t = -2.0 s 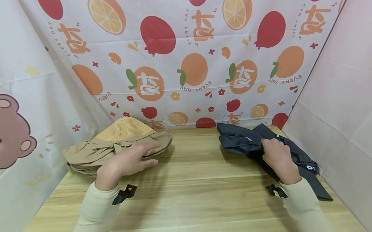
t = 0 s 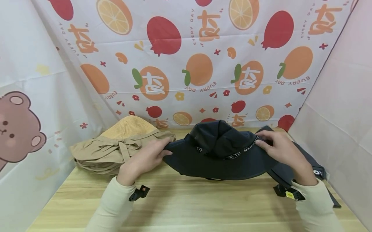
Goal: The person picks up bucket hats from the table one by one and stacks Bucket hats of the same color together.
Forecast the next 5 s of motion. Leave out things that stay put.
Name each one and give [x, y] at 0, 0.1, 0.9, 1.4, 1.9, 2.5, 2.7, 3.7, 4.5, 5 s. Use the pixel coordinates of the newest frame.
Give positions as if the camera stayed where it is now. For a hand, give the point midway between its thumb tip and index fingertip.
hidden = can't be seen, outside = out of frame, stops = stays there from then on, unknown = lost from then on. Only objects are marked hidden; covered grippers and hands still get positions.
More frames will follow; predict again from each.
dark blue-gray bucket hat with thin lettered band: [219, 152] [217, 152] [215, 153] [212, 160] [214, 168] [214, 171] [214, 172] [213, 174] stops
left hand: [162, 152] [161, 151] [165, 143] [166, 148] [168, 157] [168, 162] [168, 162] [168, 166] stops
right hand: [246, 141] [246, 144] [241, 137] [233, 141] [231, 146] [232, 155] [233, 157] [234, 163] stops

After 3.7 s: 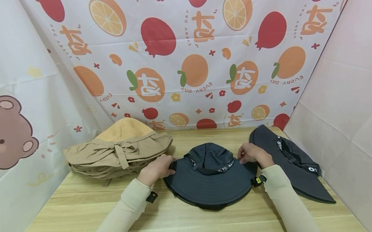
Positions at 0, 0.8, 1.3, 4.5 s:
charcoal bucket hat with bold white logo band: [292, 164] [292, 164] [292, 164] [293, 151]
right hand: [231, 163] [231, 164] [229, 162] [319, 158]

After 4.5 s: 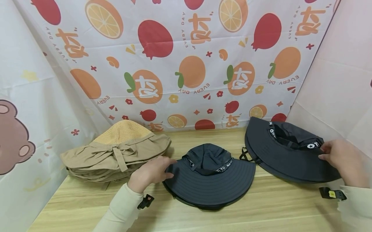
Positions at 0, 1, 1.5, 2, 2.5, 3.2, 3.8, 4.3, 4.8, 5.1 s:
charcoal bucket hat with bold white logo band: [291, 150] [283, 129] [278, 130] [264, 134] [244, 141] [231, 150] [219, 165] [217, 162] [215, 159] [213, 164]
left hand: [165, 171] [163, 165] [163, 165] [164, 163] [165, 157] [162, 145] [166, 160] [161, 158] [162, 153] [161, 152]
right hand: [316, 156] [315, 133] [312, 130] [299, 134] [278, 137] [261, 142] [248, 147] [247, 149] [249, 142] [245, 143]

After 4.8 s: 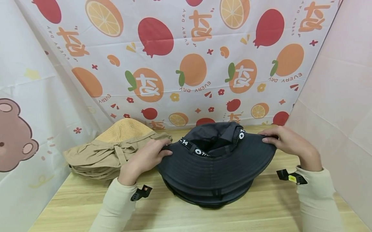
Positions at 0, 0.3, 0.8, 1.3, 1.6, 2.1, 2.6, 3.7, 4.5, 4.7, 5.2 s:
charcoal bucket hat with bold white logo band: [216, 158] [213, 163] [211, 169] [210, 172] stops
left hand: [163, 151] [162, 150] [163, 154] [163, 157] [163, 159] [165, 159] [165, 157] [170, 166] [172, 169] stops
right hand: [251, 141] [247, 141] [242, 147] [238, 149] [238, 152] [239, 154] [241, 156] [238, 152] [229, 159] [226, 162] [223, 163]

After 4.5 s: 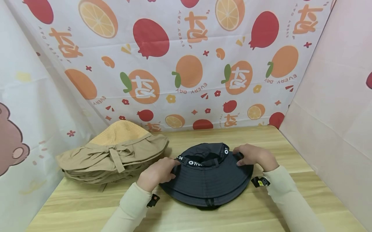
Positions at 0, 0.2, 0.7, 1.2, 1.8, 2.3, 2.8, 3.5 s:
right hand: [226, 160] [223, 164] [220, 165] stops

